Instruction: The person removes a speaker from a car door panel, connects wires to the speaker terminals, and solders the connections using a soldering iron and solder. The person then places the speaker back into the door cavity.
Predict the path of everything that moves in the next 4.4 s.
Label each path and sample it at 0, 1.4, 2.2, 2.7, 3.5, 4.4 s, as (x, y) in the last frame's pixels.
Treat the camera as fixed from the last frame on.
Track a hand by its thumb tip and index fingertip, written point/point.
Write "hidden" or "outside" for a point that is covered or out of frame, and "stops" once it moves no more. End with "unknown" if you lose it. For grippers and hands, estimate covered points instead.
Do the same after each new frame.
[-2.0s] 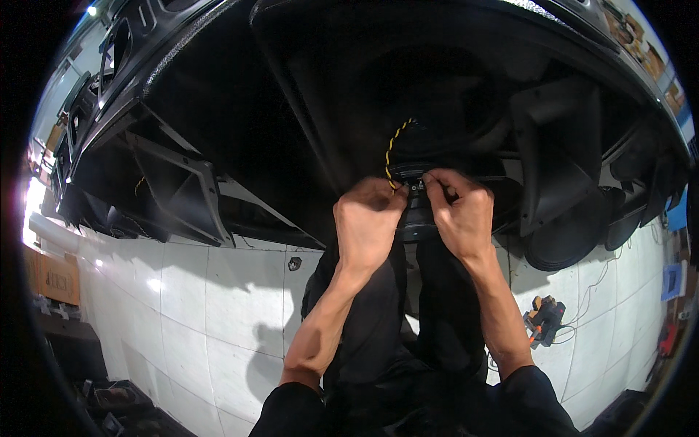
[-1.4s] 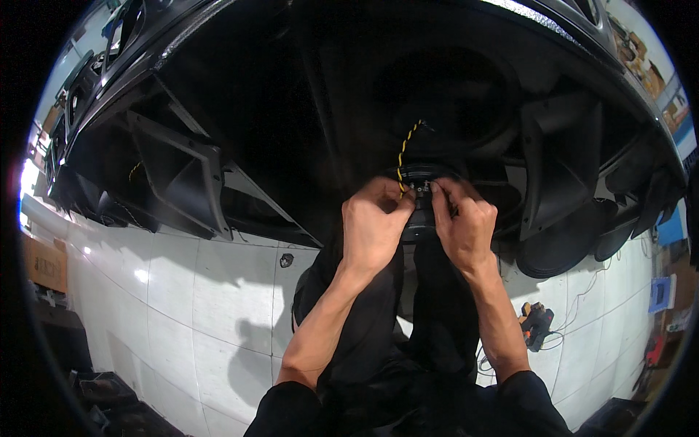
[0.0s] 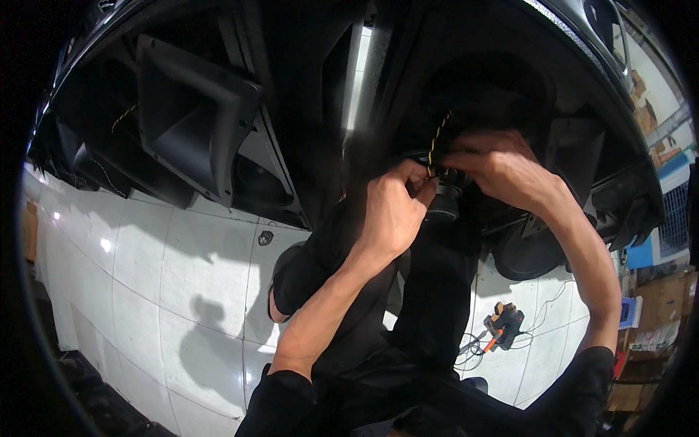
right hand: (469, 163)/(447, 156) (462, 179)/(457, 155) (463, 172)/(452, 165) (462, 173)/(453, 167) (462, 167)/(457, 156) (445, 171)/(446, 168)

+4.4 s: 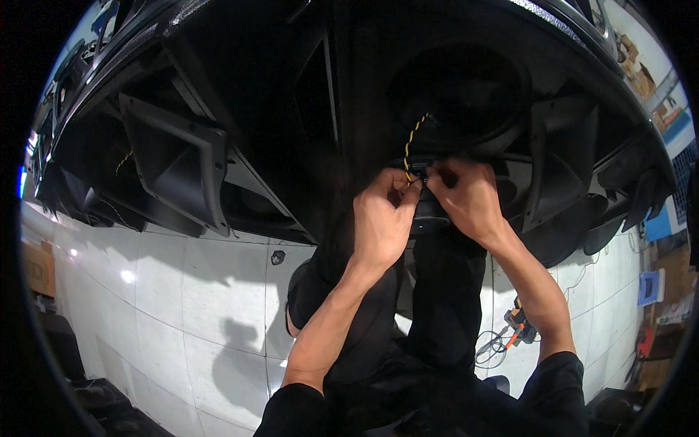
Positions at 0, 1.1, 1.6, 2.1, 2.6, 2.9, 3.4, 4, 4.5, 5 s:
yellow and black twisted wire: (410, 142) (402, 140) (400, 139) (400, 140) (399, 142) (410, 149) (417, 147) (412, 146) (425, 147) (440, 138)
round black speaker driver: (428, 202) (420, 208) (424, 202) (416, 200) (424, 202) (425, 205) (418, 207) (413, 204) (419, 204) (419, 202)
left hand: (414, 183)/(409, 184) (409, 187)/(402, 180) (408, 187)/(401, 180) (408, 190)/(401, 182) (404, 195)/(399, 183) (405, 195)/(407, 178) (409, 194)/(414, 176) (398, 183)/(400, 173) (405, 185)/(412, 172) (402, 183)/(403, 173)
right hand: (432, 174)/(434, 170) (427, 170)/(430, 167) (439, 179)/(435, 172) (429, 201)/(430, 186) (442, 180)/(438, 170) (442, 177)/(436, 161) (424, 189)/(432, 176) (428, 182)/(432, 177) (437, 191)/(442, 176) (437, 189)/(436, 167)

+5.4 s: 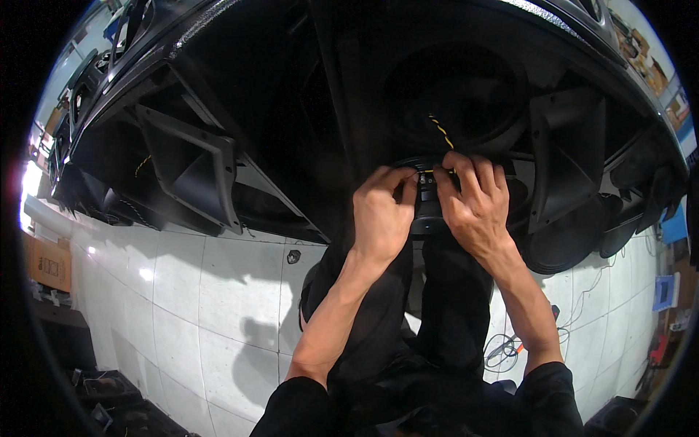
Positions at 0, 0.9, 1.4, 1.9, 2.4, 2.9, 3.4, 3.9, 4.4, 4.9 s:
yellow and black twisted wire: (448, 140) (439, 147) (440, 148) (436, 148) (434, 146) (433, 131) (434, 148) stops
round black speaker driver: (427, 202) (425, 202) (424, 203) (425, 205) (418, 211) (417, 215) (414, 207) (415, 205) (414, 210) (420, 218)
left hand: (410, 179)/(410, 172) (410, 183)/(409, 175) (410, 184)/(409, 178) (413, 191)/(413, 180) (408, 190)/(416, 179) (422, 174)/(424, 165) (405, 176)/(417, 165) (392, 185)/(419, 172) (401, 182)/(412, 171) (404, 189)/(406, 172)
right hand: (447, 183)/(441, 170) (439, 201)/(438, 178) (434, 198)/(433, 183) (435, 195)/(431, 187) (433, 196)/(434, 195) (431, 196)/(432, 193) (427, 197)/(427, 193) (427, 195)/(428, 192) (427, 196)/(428, 195) (431, 200)/(434, 196)

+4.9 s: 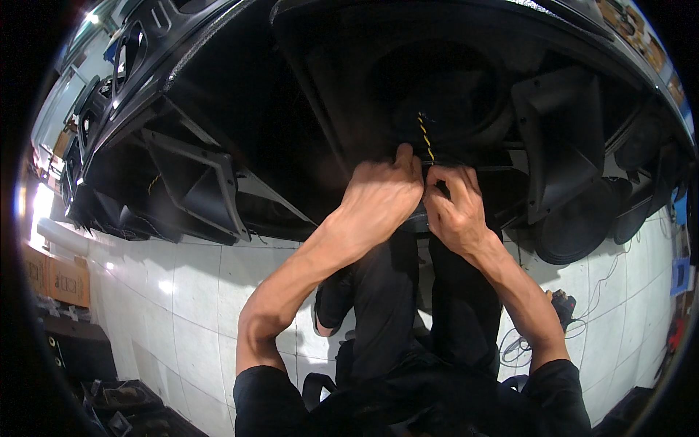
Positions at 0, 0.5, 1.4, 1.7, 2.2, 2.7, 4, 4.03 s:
yellow and black twisted wire: (427, 142) (430, 142) (431, 145) (430, 144) (426, 150) (423, 150) (402, 156) (401, 155)
round black speaker driver: (419, 215) (422, 212) (416, 203) (416, 204) (428, 198) (437, 194) (417, 206) (417, 205)
left hand: (402, 187)/(402, 171) (407, 191)/(407, 172) (397, 176)/(397, 166) (407, 179)/(407, 170) (405, 182)/(405, 167) (432, 194)/(426, 176) (407, 175)/(407, 179) (407, 175)/(406, 179)
right hand: (429, 197)/(431, 192) (431, 195)/(432, 195) (426, 191)/(426, 189) (429, 192)/(425, 184) (452, 198)/(447, 182) (470, 229)/(470, 212) (430, 188)/(428, 187) (428, 190)/(428, 187)

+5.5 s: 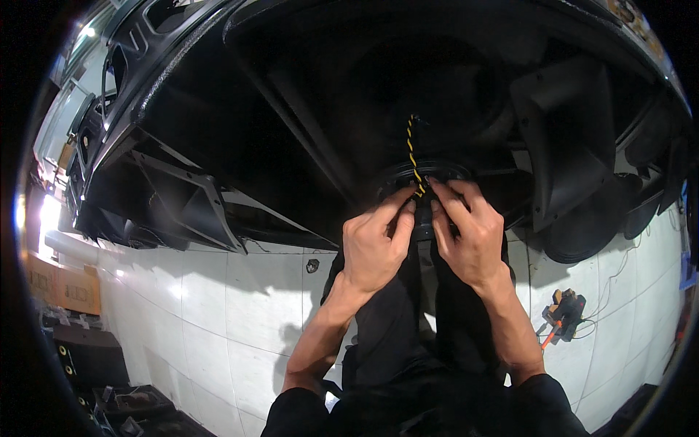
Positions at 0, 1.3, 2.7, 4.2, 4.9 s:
yellow and black twisted wire: (412, 158) (429, 155) (420, 158) (421, 157) (414, 160)
round black speaker driver: (424, 209) (430, 197) (434, 195) (439, 200) (423, 201)
left hand: (405, 209)/(408, 191) (435, 206)/(430, 196) (435, 205)/(429, 196) (434, 202)/(428, 189) (294, 281)/(293, 279)
right hand: (438, 209)/(434, 182) (449, 177)/(448, 170) (456, 171)/(458, 178) (471, 173)/(446, 159) (521, 256)/(518, 239)

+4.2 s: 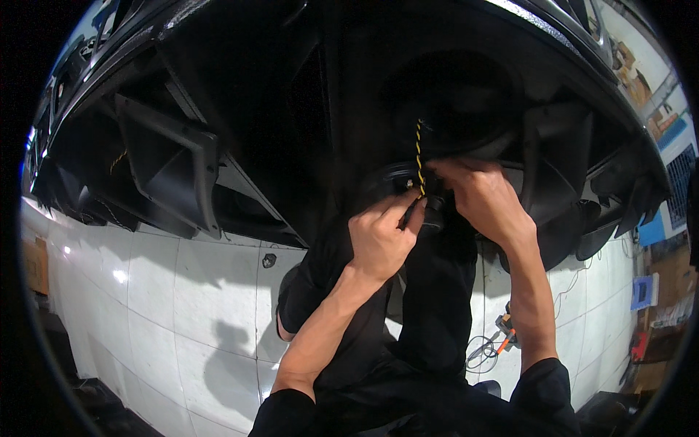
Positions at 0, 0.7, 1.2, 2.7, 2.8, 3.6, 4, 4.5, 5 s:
round black speaker driver: (423, 203) (407, 203) stops
blue spool of solder: hidden hidden hidden hidden hidden (304, 333) (353, 327) (346, 325) (356, 316)
left hand: (419, 205)/(415, 192) (252, 276)/(250, 274) (271, 331)/(266, 326) (295, 373)/(296, 368) (285, 371)/(288, 368) (302, 338)/(305, 320) (327, 323)/(334, 302) (336, 331)/(339, 312) (349, 321)/(349, 304)
right hand: (456, 182)/(436, 166) (487, 264)/(486, 248) (471, 263)/(468, 250) (449, 276)/(455, 262) (451, 277)/(456, 261) (371, 320)/(367, 308) (361, 360)/(359, 317) (361, 347)/(362, 310) (387, 321)/(387, 316)

